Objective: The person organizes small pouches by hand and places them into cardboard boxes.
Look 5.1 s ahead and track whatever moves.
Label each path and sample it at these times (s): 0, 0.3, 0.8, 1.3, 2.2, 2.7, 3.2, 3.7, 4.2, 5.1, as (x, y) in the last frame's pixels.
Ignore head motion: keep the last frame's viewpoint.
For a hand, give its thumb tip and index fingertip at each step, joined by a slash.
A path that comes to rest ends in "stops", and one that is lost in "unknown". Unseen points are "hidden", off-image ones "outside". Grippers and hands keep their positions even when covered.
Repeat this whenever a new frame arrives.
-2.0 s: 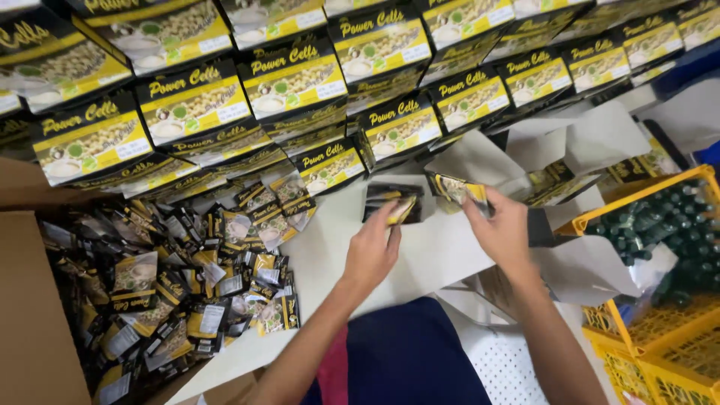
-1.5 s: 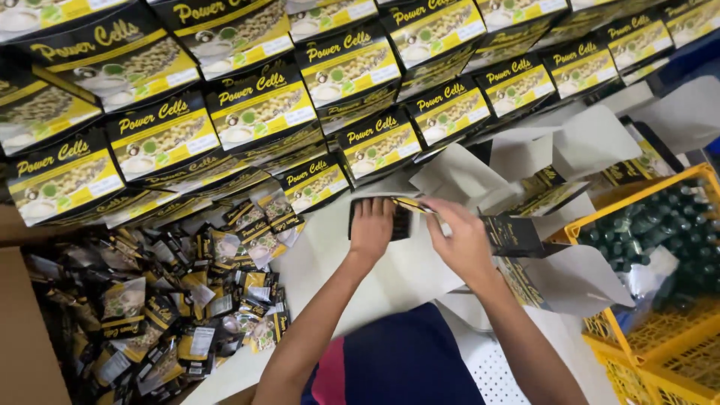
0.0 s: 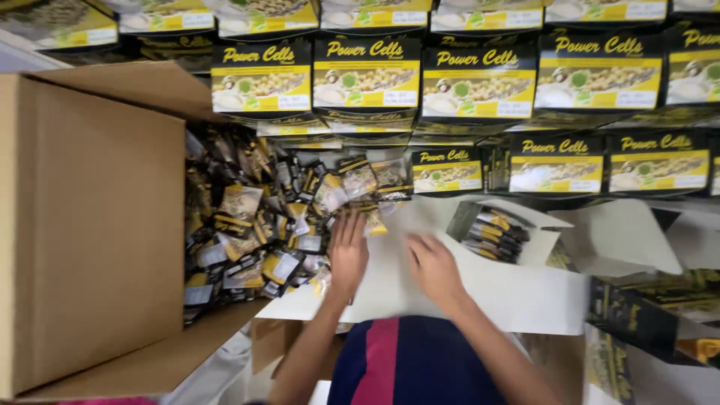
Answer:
black and yellow Power Cells box: (495, 233) (495, 233) (495, 233) (495, 233) (495, 233) (495, 233) (495, 233) (502, 228) (500, 226) (488, 255)
small black and yellow pouch: (367, 219) (346, 272) (408, 276) (407, 271) hidden hidden hidden hidden hidden hidden
small black and yellow pouch: (391, 178) (386, 182) (440, 276) (446, 296) (548, 230) hidden hidden hidden hidden hidden
left hand: (360, 238)/(360, 215) (345, 293)/(343, 269) (417, 316)/(407, 272) (413, 299)/(410, 271) (506, 231)/(516, 214) (499, 227)/(503, 212) (507, 245)/(510, 228) (480, 228)/(484, 200) (475, 230)/(483, 199) (478, 265)/(471, 231)
right hand: (411, 252)/(408, 237) (383, 208)/(381, 191) (433, 311)/(439, 287) (437, 307)/(454, 275) (590, 253)/(592, 233) (546, 230)/(537, 208) (515, 220)/(512, 211) (506, 214)/(503, 212) (526, 232)/(523, 219) (509, 245)/(506, 243)

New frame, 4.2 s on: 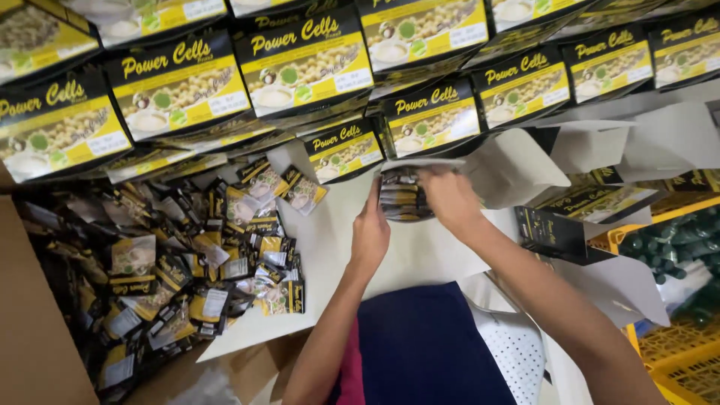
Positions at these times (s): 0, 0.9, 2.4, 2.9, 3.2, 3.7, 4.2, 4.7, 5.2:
black and yellow Power Cells box: (409, 192) (407, 225) (406, 222) (405, 224) (406, 223) (406, 223) (399, 222) (394, 256) (404, 257)
left hand: (378, 208)/(374, 176) (389, 244)/(371, 212) (401, 251)/(405, 251) (400, 250)/(398, 249) (401, 250)/(400, 249) (397, 250)/(402, 249) (381, 243)/(388, 249) (367, 247)/(362, 249) (373, 256)/(372, 250)
right hand: (431, 193)/(425, 181) (419, 210)/(419, 208) (423, 273)/(410, 253) (416, 267)/(409, 247) (419, 267)/(407, 249) (421, 264)/(412, 250) (415, 279)/(414, 266) (445, 262)/(446, 246) (433, 273)/(422, 262)

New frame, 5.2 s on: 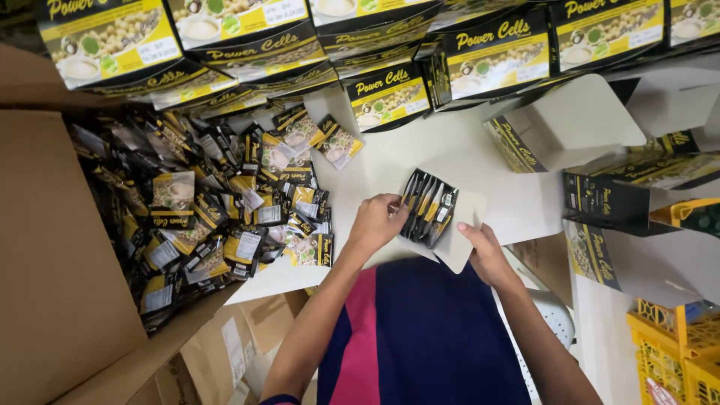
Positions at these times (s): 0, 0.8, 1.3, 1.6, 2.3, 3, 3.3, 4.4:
left hand: (400, 205)/(399, 199) (406, 213)/(392, 200) (404, 215)/(392, 203) (403, 211)/(392, 201) (401, 208)/(397, 202) (406, 206)/(398, 201) (414, 208)/(399, 202) (430, 222)/(401, 197)
right hand: (463, 225)/(450, 216) (456, 222)/(479, 190) (425, 207)/(415, 192) (439, 205)/(424, 191) (455, 208)/(431, 191) (455, 209)/(431, 192) (456, 209)/(432, 192) (464, 214)/(465, 217)

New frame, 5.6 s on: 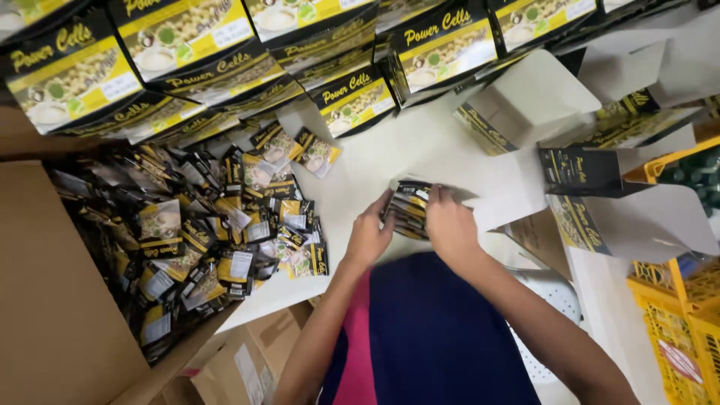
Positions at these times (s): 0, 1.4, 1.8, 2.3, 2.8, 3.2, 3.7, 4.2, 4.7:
black and yellow Power Cells box: (416, 209) hidden (401, 199) (391, 184) (391, 184) (391, 184) (391, 181) (393, 180) (414, 207)
small black and yellow pouch: (296, 215) (296, 215) (296, 215) (300, 209) (343, 225) (376, 188) (371, 183) (383, 186) (401, 190)
left hand: (392, 216)/(385, 187) (376, 202)/(374, 202) (370, 219)/(352, 207) (304, 218)/(300, 207) (341, 229)/(341, 228) (346, 203)/(341, 194) (371, 187)/(352, 166) (366, 185)/(367, 178) (346, 188)/(360, 180)
right hand: (428, 208)/(431, 192) (362, 185)/(358, 179) (402, 188)/(399, 184) (406, 227)/(401, 220) (381, 250)/(381, 220) (392, 206)/(384, 175) (377, 204)/(390, 162) (404, 195)/(410, 180) (461, 177)/(458, 160)

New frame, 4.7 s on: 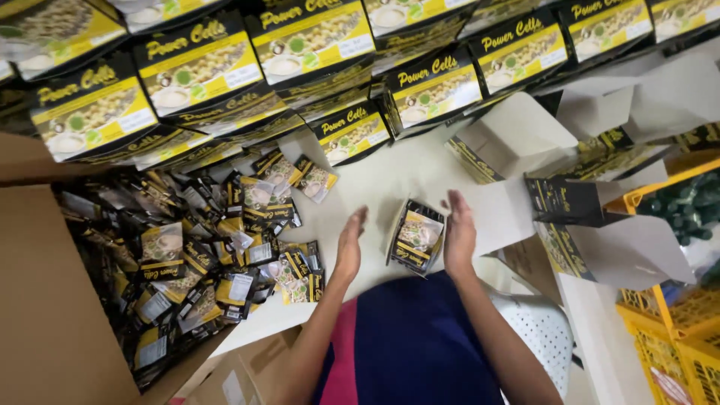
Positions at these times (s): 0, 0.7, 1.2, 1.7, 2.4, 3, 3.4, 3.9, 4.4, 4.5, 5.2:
black and yellow Power Cells box: (417, 237) (411, 220) (411, 221) (385, 234) (375, 242) (376, 237) (375, 238) (376, 236) (382, 234) stops
left hand: (352, 216)/(365, 209) (379, 205)/(390, 193) (371, 248)/(358, 226) (371, 234)/(354, 209) (345, 250)/(346, 243) (355, 236)/(357, 222) (361, 234)/(355, 226) (367, 235)/(360, 227) (367, 234)/(364, 227) stops
right hand: (464, 210)/(461, 193) (443, 208)/(434, 192) (404, 238)/(399, 213) (414, 220)/(419, 217) (385, 275)/(388, 241) (362, 251)/(379, 214) (364, 241)/(374, 214) (370, 241)/(371, 217) stops

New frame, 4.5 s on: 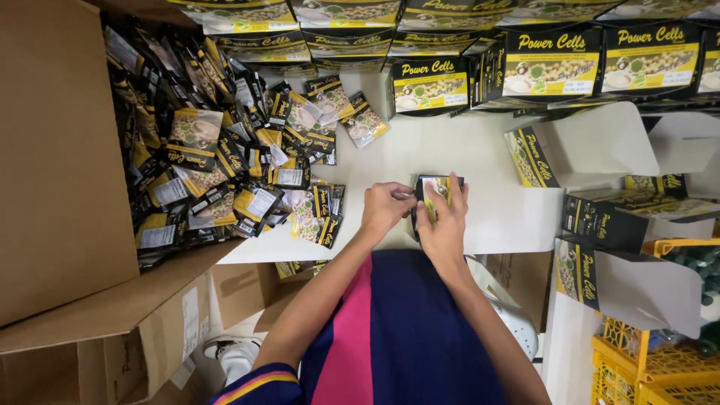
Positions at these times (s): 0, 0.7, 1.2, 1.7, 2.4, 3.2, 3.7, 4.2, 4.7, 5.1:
black and yellow Power Cells box: (438, 204) (441, 206) (440, 205) (439, 206) (442, 207) (444, 205) (443, 204) (443, 199) (442, 190) (441, 95)
left hand: (413, 200)/(410, 192) (414, 202)/(412, 194) (415, 221)/(409, 211) (415, 224)/(407, 211) (414, 219)/(407, 208) (410, 220)/(412, 215) (412, 224)/(413, 206) (413, 224)/(414, 214) (418, 190)/(402, 170) (412, 112)/(394, 101)
right hand: (421, 207)/(429, 185) (421, 206)/(426, 187) (422, 232)/(436, 197) (422, 234)/(433, 199) (420, 237)/(433, 213) (421, 244)/(418, 218) (421, 239)/(435, 203) (416, 223)/(453, 184) (434, 224)/(461, 199) (444, 145)/(480, 106)

